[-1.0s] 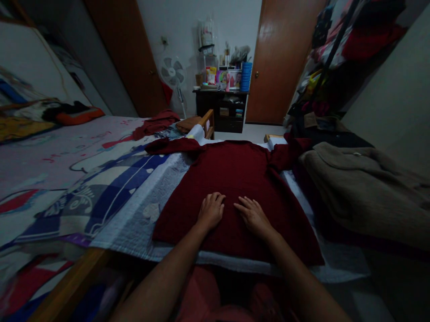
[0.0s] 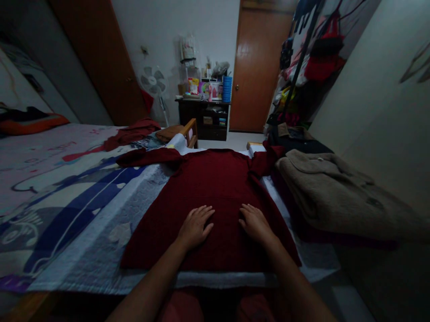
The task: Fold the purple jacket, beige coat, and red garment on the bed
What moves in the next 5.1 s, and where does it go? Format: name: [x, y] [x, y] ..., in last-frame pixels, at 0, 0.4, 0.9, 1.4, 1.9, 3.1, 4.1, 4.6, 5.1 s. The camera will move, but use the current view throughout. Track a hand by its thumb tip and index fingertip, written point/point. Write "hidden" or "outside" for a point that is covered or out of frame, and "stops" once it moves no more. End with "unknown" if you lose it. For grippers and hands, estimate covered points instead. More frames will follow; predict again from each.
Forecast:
dark red long-sleeved sweater: [215, 197] [215, 198] [215, 199] [215, 200] [216, 200] [206, 198] [203, 200] stops
left hand: [211, 224]/[215, 212] [212, 218]/[215, 211] [225, 208]/[226, 200] [225, 173]/[220, 167] [229, 174]/[226, 164] [216, 180]/[211, 167] [234, 204]/[232, 192] [231, 211]/[237, 198] [237, 206]/[241, 200]
right hand: [241, 219]/[239, 208] [256, 180]/[261, 171] [257, 173]/[262, 167] [233, 191]/[230, 181] [262, 192]/[259, 189] [251, 225]/[242, 221] [249, 268]/[246, 237] [257, 261]/[245, 252] [255, 270]/[244, 256]

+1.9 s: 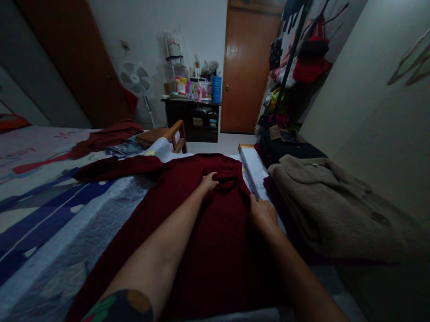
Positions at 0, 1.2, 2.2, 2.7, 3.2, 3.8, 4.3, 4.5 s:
dark red long-sleeved sweater: [205, 213] [193, 213] [188, 221] [187, 220] [185, 222] [185, 221] [187, 218] [187, 218]
left hand: [219, 183]/[215, 171] [203, 191]/[197, 176] [224, 220]/[222, 204] [221, 229]/[228, 212] [227, 223]/[232, 215] [238, 229]/[237, 211] [226, 220]/[230, 209] [225, 215]/[227, 208]
right hand: [256, 205]/[252, 200] [243, 249]/[233, 244] [242, 310]/[238, 264] [251, 295]/[237, 283] [249, 309]/[235, 289] [251, 301]/[239, 303] [238, 218]/[233, 207] [237, 218]/[233, 212]

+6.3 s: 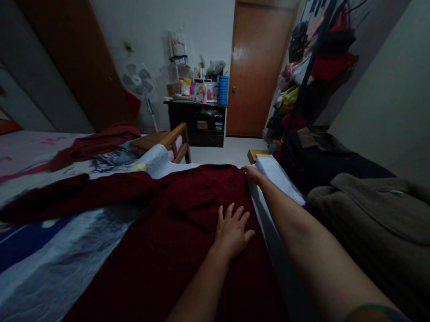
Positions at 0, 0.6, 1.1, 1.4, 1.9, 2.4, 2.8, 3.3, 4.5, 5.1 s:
dark red long-sleeved sweater: [195, 240] [195, 238] [194, 240] [194, 241] [193, 244] [192, 245] [192, 249] [193, 247] [193, 247] [195, 240]
left hand: [256, 232]/[251, 213] [256, 232]/[251, 214] [248, 223]/[244, 209] [245, 225]/[242, 212] [225, 208]/[223, 203] [205, 208]/[199, 199] [192, 204]/[196, 197] [179, 202]/[174, 195] [201, 199]/[206, 187] [237, 222]/[227, 203]
right hand: [243, 176]/[239, 174] [246, 171]/[244, 170] [244, 177]/[240, 176] [235, 183]/[236, 176] [236, 189]/[236, 180] [236, 193]/[235, 184] [229, 205]/[231, 197] [233, 203]/[231, 195] [226, 203]/[229, 196] [233, 185]/[238, 177]

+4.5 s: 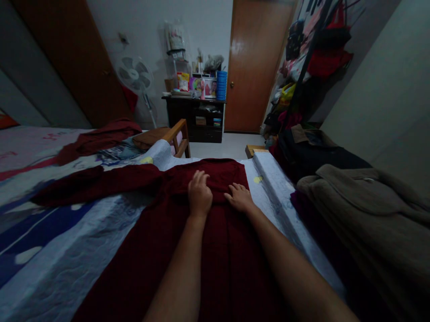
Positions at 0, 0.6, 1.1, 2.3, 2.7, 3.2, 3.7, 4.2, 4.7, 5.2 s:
dark red long-sleeved sweater: [198, 228] [199, 224] [198, 226] [194, 243] [195, 252] [195, 259] [195, 264] [197, 270] [195, 267] [194, 263]
left hand: [204, 188]/[209, 177] [235, 208]/[227, 192] [237, 210]/[227, 193] [232, 203]/[227, 191] [246, 244]/[253, 231] [252, 262]/[253, 239] [254, 265]/[254, 242] outside/[256, 305] unknown
right hand: [226, 192]/[229, 186] [231, 177]/[237, 170] [233, 177]/[237, 170] [246, 283]/[244, 249] [253, 289]/[250, 257] outside/[256, 282] outside/[263, 315] outside [259, 300]/[251, 266] [262, 275]/[259, 245]

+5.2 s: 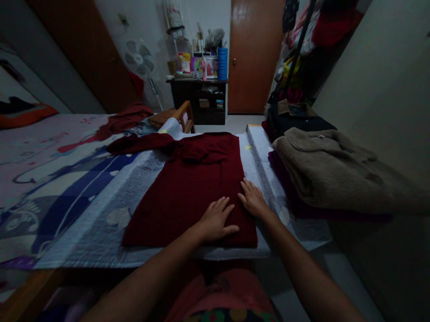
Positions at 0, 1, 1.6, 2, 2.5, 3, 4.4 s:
left hand: [238, 226]/[235, 206] [240, 203]/[238, 187] [239, 201]/[237, 187] [239, 202]/[236, 187] [231, 197]/[224, 183] [210, 187]/[205, 180] [213, 199]/[214, 201]
right hand: [240, 194]/[240, 182] [247, 232]/[244, 218] [243, 204]/[240, 192] [241, 186]/[236, 177] [233, 187]/[231, 178] [228, 192]/[232, 178] [228, 192]/[232, 178]

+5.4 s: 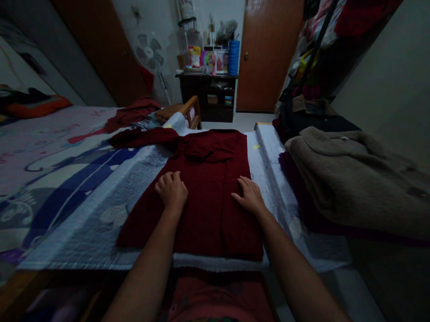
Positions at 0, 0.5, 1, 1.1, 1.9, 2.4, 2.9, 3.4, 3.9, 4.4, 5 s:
dark red long-sleeved sweater: [204, 185] [204, 185] [204, 185] [204, 185] [205, 187] [205, 184] [205, 180] [206, 179] [207, 177] stops
left hand: [183, 182]/[181, 174] [227, 199]/[227, 188] [226, 194]/[226, 183] [227, 193]/[225, 181] [232, 174]/[230, 168] [236, 171]/[236, 163] [236, 171]/[236, 163] [233, 169]/[235, 161] [232, 169]/[231, 158] stops

